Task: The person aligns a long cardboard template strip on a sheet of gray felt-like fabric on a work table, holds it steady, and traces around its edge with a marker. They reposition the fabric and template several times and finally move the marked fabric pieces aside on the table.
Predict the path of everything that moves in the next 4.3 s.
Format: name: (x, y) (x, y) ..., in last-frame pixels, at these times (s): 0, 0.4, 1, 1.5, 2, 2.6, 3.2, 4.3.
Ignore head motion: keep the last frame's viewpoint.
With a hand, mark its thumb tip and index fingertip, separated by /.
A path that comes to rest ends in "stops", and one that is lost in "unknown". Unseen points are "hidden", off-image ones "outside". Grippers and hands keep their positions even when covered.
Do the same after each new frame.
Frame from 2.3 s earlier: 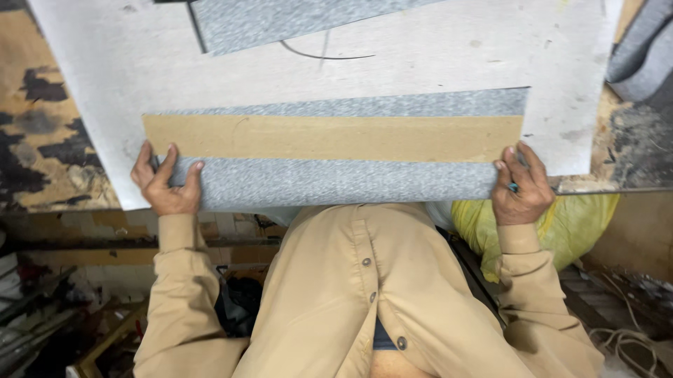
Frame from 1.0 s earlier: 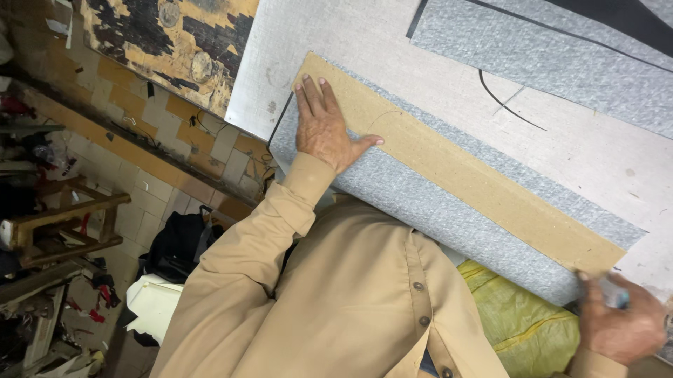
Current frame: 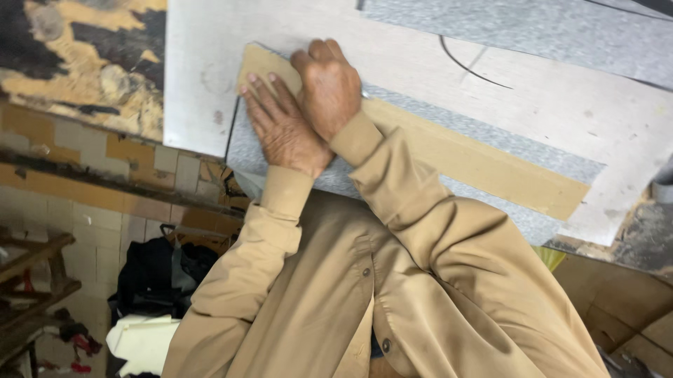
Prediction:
blue utility knife: (364, 93) (459, 132) (638, 229) hidden hidden hidden (612, 204) hidden
left hand: (346, 128)/(267, 80) (400, 155)/(413, 124) (386, 144)/(400, 132) (355, 117)/(328, 95) (337, 111)/(332, 103) (454, 162)/(496, 173) (464, 179)/(495, 179) (476, 181)/(510, 172)
right hand: (313, 76)/(301, 56) (469, 152)/(464, 143) (628, 229)/(617, 216) (281, 117)/(265, 101) (334, 132)/(319, 117) (490, 212)/(481, 195) (594, 202)/(591, 196) (636, 219)/(634, 207)

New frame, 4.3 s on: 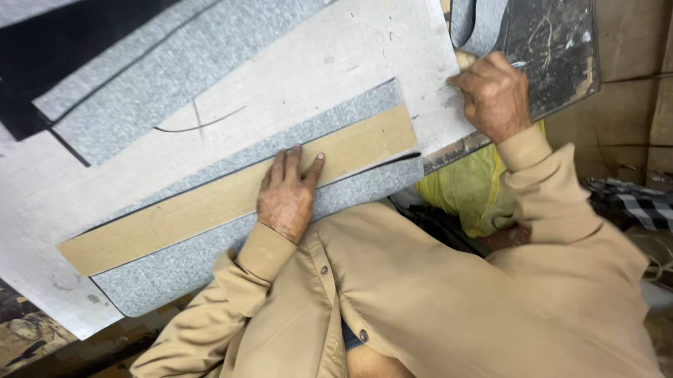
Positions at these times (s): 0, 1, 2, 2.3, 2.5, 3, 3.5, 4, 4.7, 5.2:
wide gray fabric strip with black backing: hidden (253, 211) (224, 174) (126, 136) (207, 83) outside (241, 3) (235, 16) stops
narrow gray and black fabric offcut: (294, 136) (294, 136) (294, 136) (294, 136) (294, 136) (294, 136) (268, 95) outside outside outside
left hand: (300, 182)/(320, 151) (319, 210)/(294, 130) (117, 245)/(112, 234) (1, 215)/outside outside outside (151, 77)/(116, 30) (158, 71)/(117, 32) (165, 108)/(119, 36) (172, 97)/(141, 61)
right hand: (471, 84)/(456, 79) (410, 187)/(390, 129) (416, 97)/(415, 86) (396, 58)/(391, 54) outside outside (359, 130)/(355, 108) outside outside outside

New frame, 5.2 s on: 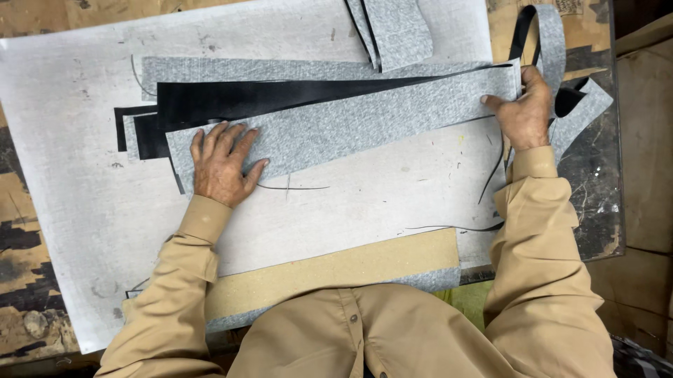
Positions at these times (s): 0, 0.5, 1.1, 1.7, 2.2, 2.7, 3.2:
wide gray fabric strip with black backing: (347, 126) (334, 125) (423, 141) (403, 158) (326, 124) (332, 120) (293, 122)
stack of gray and black fabric strips: (294, 84) (294, 84) (345, 95) (257, 115) (300, 84) (295, 83) (254, 86)
thin fabric trimming: (292, 188) (292, 188) (292, 188) (292, 188) (292, 188) (292, 188) (261, 196)
left hand: (268, 166)/(259, 136) (269, 167)/(244, 142) (273, 165)/(237, 133) (330, 118)/(295, 90) (195, 139)/(217, 117) (254, 195)/(228, 153) (258, 205)/(262, 182)
right hand: (471, 93)/(497, 63) (455, 106)/(488, 60) (543, 123)/(544, 98) (484, 158)/(488, 126) (459, 109)/(475, 79) (474, 109)/(500, 103) (424, 99)/(418, 81)

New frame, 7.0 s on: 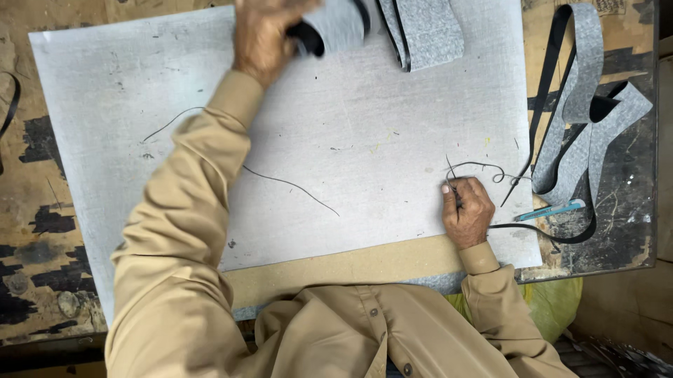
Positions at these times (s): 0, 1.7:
curly thin fabric trimming: (484, 168) (489, 219)
left hand: (312, 59)/(333, 22) (304, 306)/(292, 268)

